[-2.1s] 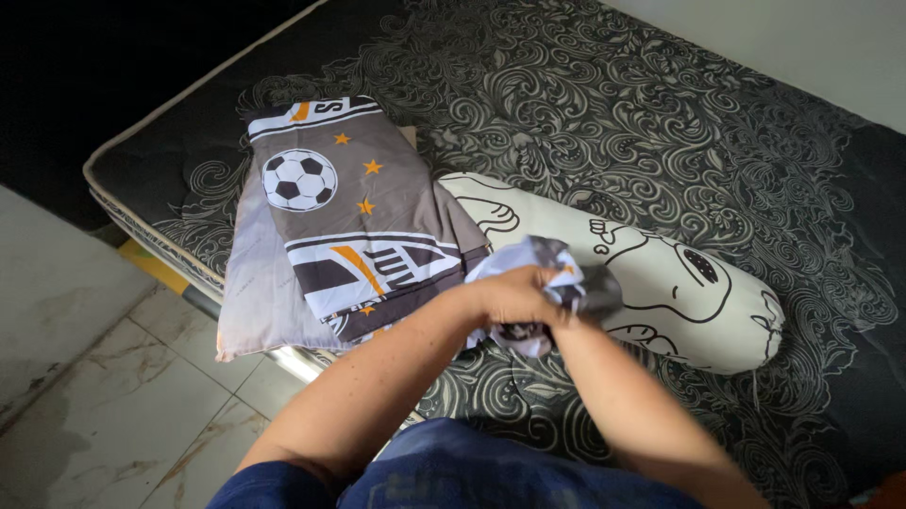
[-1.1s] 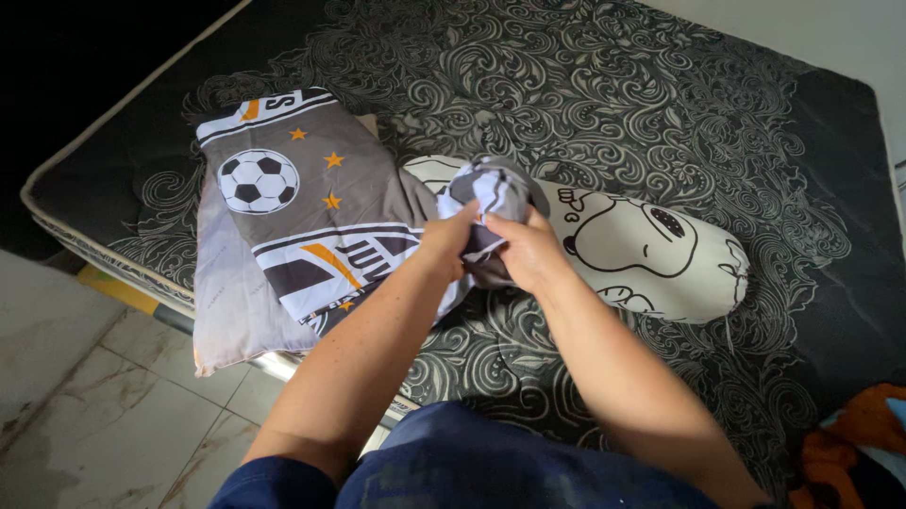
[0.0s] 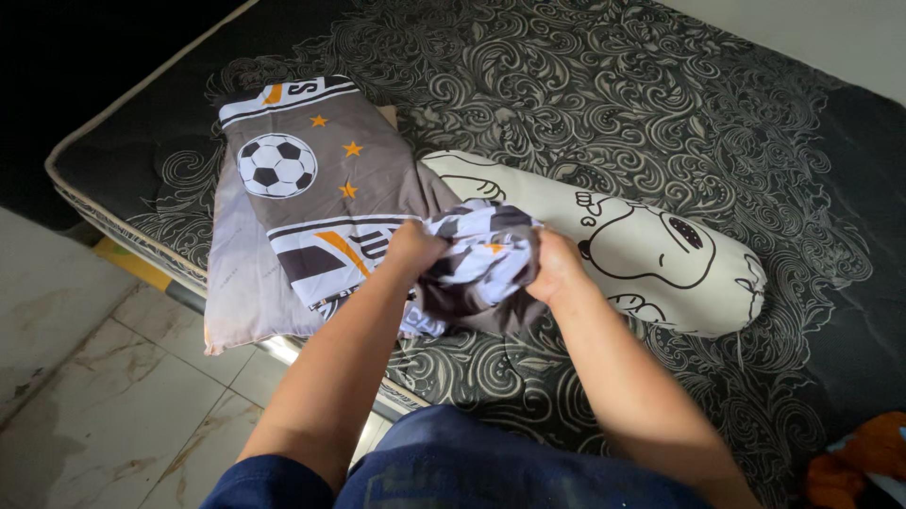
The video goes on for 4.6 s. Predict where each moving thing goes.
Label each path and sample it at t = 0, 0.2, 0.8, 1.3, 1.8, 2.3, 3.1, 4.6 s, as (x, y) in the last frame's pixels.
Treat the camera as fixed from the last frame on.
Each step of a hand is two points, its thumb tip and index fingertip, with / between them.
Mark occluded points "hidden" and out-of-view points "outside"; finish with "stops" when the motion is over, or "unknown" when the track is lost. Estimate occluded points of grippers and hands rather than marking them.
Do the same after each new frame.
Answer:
grey soccer-print bolster cover: (478, 266) (473, 260) (490, 273) (496, 247) (477, 251) (465, 272) (500, 263) (516, 315)
left hand: (446, 244)/(431, 231) (456, 234)/(447, 232) (539, 302)/(550, 265) (386, 219)/(381, 221) (479, 229)/(479, 242) (460, 213)/(448, 215) (460, 218)/(482, 224) (539, 304)/(534, 254)
right hand: (527, 226)/(513, 218) (531, 232)/(539, 220) (486, 272)/(473, 267) (605, 214)/(600, 201) (517, 255)/(518, 245) (514, 246)/(511, 253) (543, 264)/(550, 245) (519, 271)/(501, 267)

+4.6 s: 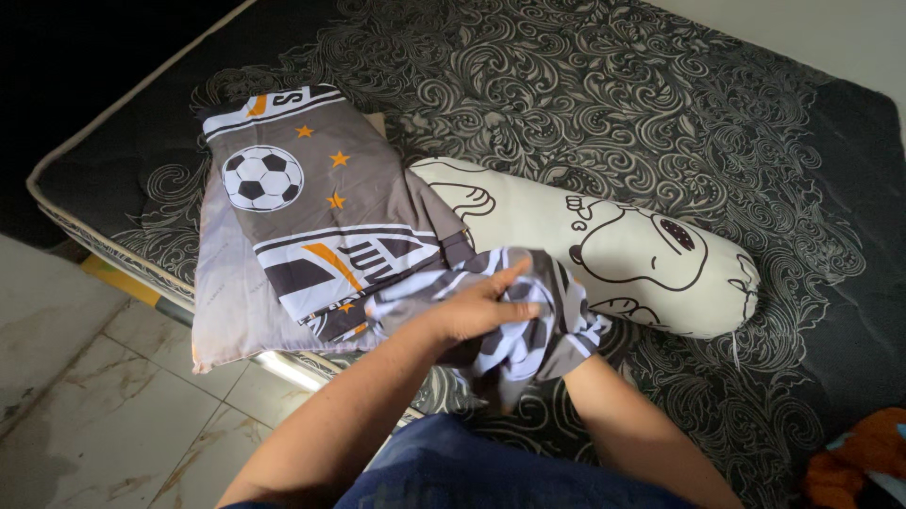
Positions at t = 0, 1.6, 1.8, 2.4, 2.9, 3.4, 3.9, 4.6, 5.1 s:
grey soccer-print bolster cover: (512, 322) (396, 216) (395, 226) (391, 195) (336, 202) (335, 197) (358, 186) (402, 201) (441, 269)
white Snoopy bolster pillow: (592, 247) (592, 247) (592, 247) (592, 247) (592, 247) (590, 247) (673, 329) (669, 299) (669, 299)
left hand: (535, 312)/(529, 261) (279, 315)/(280, 306) (365, 360)/(376, 336) (337, 200)/(320, 193) (362, 326)/(352, 316) (337, 275)/(338, 274) (328, 230)/(343, 232) (349, 261)/(348, 248) (399, 387)/(400, 374)
right hand: (514, 279)/(496, 274) (649, 51)/(625, 55) (472, 235)/(473, 218) (452, 204)/(446, 200) (485, 258)/(500, 199) (581, 251)/(587, 245) (694, 312)/(705, 288) (517, 234)/(513, 224) (537, 342)/(542, 347)

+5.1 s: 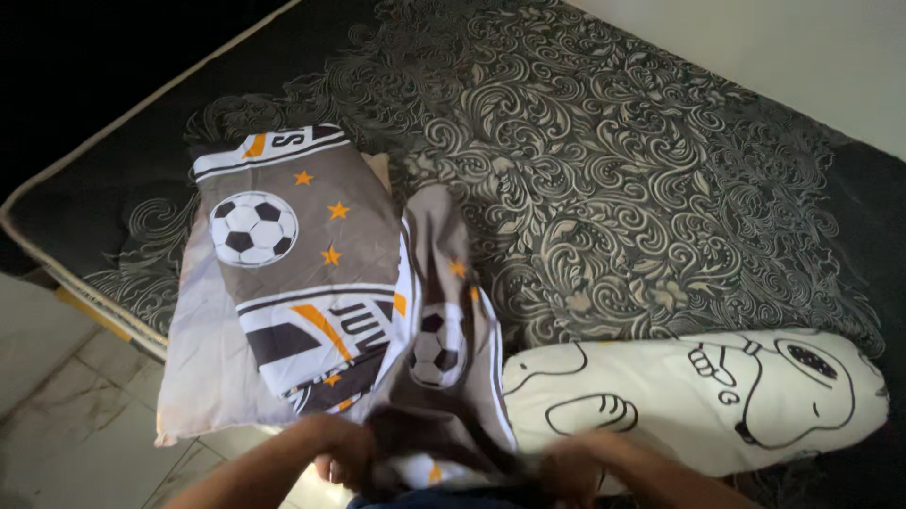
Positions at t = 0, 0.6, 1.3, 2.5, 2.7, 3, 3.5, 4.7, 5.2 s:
grey soccer-print bolster cover: (442, 346) (460, 247) (467, 281) (464, 295) (464, 300) (461, 333) (457, 388) (482, 294) (503, 305)
left hand: (386, 488)/(388, 467) (426, 218)/(435, 223) (441, 234)/(453, 220) (405, 288)/(399, 282) (446, 340)/(419, 279) (398, 364)/(415, 331) (394, 502)/(414, 479) (419, 409)/(427, 386) (482, 406)/(488, 387)
right hand: (543, 443)/(549, 448) (547, 225)/(524, 225) (551, 275)/(547, 260) (533, 299)/(526, 300) (518, 293)/(503, 305) (537, 334)/(508, 340) (460, 340)/(456, 330) (507, 426)/(487, 409) (533, 327)/(516, 321)

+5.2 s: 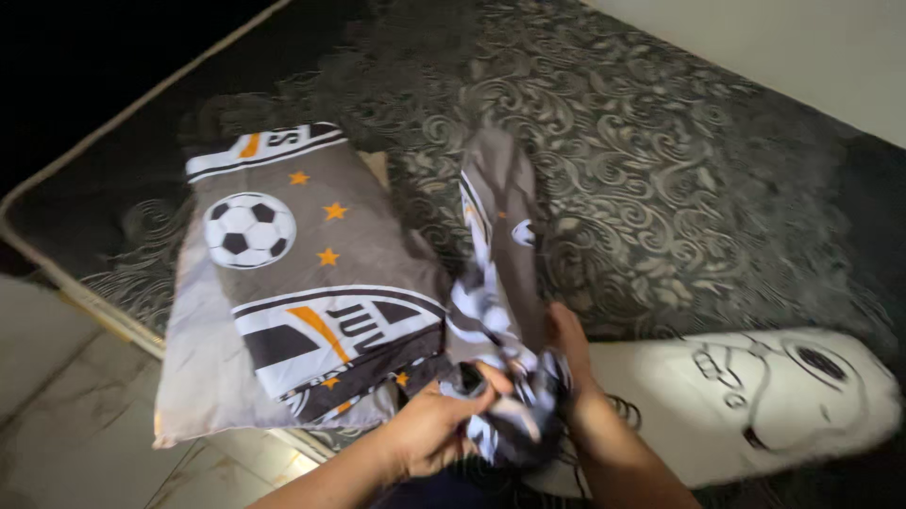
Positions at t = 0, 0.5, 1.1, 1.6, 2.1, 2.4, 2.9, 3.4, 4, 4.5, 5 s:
grey soccer-print bolster cover: (503, 304) (456, 217) (427, 231) (446, 240) (449, 245) (449, 230) (443, 233) (442, 234) (444, 236) (434, 241) (435, 240)
white Snoopy bolster pillow: (701, 410) (701, 410) (701, 410) (707, 412) (732, 457) (748, 486) (676, 493) (587, 506) (587, 483) (525, 481) outside
left hand: (483, 405)/(490, 387) (384, 354)/(376, 320) (411, 359)/(406, 341) (420, 425)/(400, 374) (478, 416)/(483, 413) (432, 377)/(430, 368) (396, 286)/(388, 286) (386, 315)/(379, 313) (435, 367)/(431, 330) (397, 339)/(386, 333) (398, 334)/(405, 321)
right hand: (533, 325)/(516, 320) (530, 99)/(533, 75) (464, 359)/(457, 324) (570, 420)/(566, 343) (599, 493)/(594, 479) outside/(593, 479) (542, 467)/(545, 424) (554, 429)/(562, 414) (605, 383)/(612, 380) (494, 397)/(504, 368) (486, 423)/(489, 428)

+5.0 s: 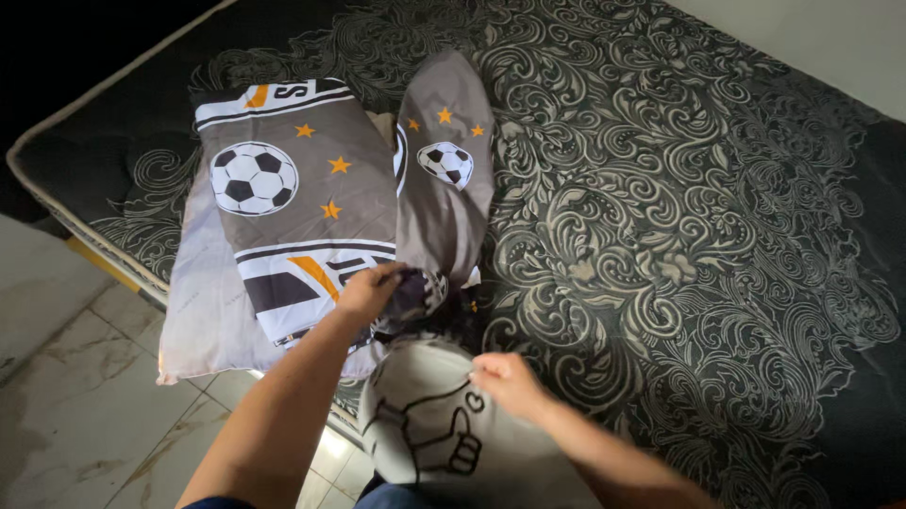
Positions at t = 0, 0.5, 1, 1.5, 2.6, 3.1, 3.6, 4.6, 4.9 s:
grey soccer-print bolster cover: (442, 191) (437, 188) (443, 184) (442, 187) (479, 207) (471, 218) (478, 205) (459, 223) (438, 239)
white Snoopy bolster pillow: (481, 452) (474, 442) (485, 440) (485, 435) (552, 420) (549, 432) (530, 431) (516, 447) (509, 431)
left hand: (397, 280)/(406, 269) (406, 317)/(413, 301) (399, 322)/(393, 317) (388, 322)/(391, 300) (499, 393)/(478, 346) (479, 428)/(482, 396) (479, 329)/(469, 329) (472, 360)/(469, 324) (465, 394)/(462, 364)
right hand: (476, 371)/(478, 377) (427, 313)/(430, 291) (410, 376)/(406, 325) (440, 317)/(439, 290) (537, 271)/(551, 252) (513, 308)/(528, 295) (531, 362)/(530, 339) (492, 364)/(500, 329) (536, 256)/(523, 271)

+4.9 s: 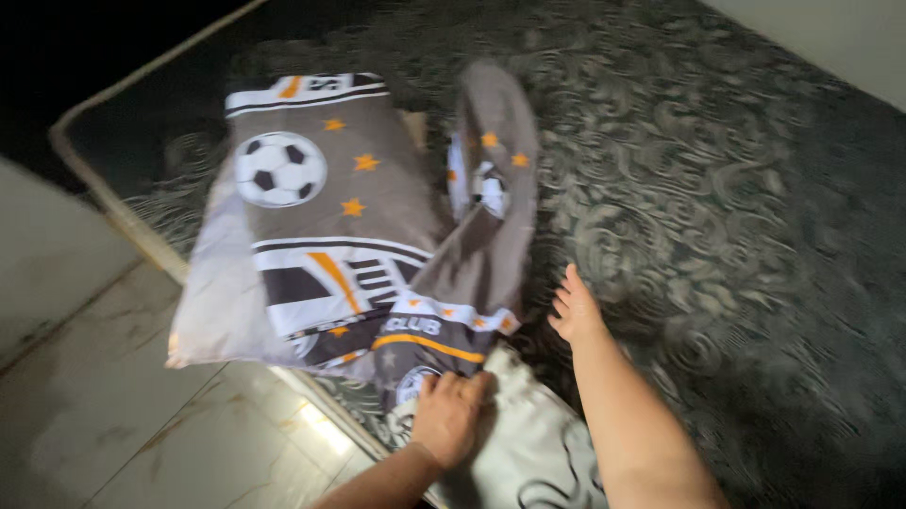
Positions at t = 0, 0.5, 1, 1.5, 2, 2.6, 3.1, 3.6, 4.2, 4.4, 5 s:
grey soccer-print bolster cover: (474, 247) (355, 227) (371, 256) (397, 235) (429, 230) (423, 206) (456, 251) (543, 225) (445, 224) (448, 229) (455, 236)
white Snoopy bolster pillow: (531, 452) (500, 409) (500, 455) (561, 426) (554, 399) (533, 418) (557, 477) (602, 445) (559, 438) (541, 445) (542, 467)
left hand: (489, 409)/(488, 378) (483, 417)/(487, 382) (403, 374)/(379, 360) (486, 321)/(482, 313) (416, 119)/(411, 118) (506, 302)/(499, 294) (549, 431)/(565, 407) (532, 369)/(528, 351) (445, 359)/(440, 354) (519, 322)/(515, 298) (549, 363)/(569, 340)
right hand: (571, 272)/(555, 285) (289, 338)/(268, 307) (482, 350)/(483, 314) (521, 328)/(538, 293) (477, 331)/(490, 295) (533, 339)/(546, 323) (590, 350)/(571, 341) (666, 317)/(665, 315) (570, 337)/(583, 314) (532, 358)/(535, 339) (504, 362)/(517, 334)

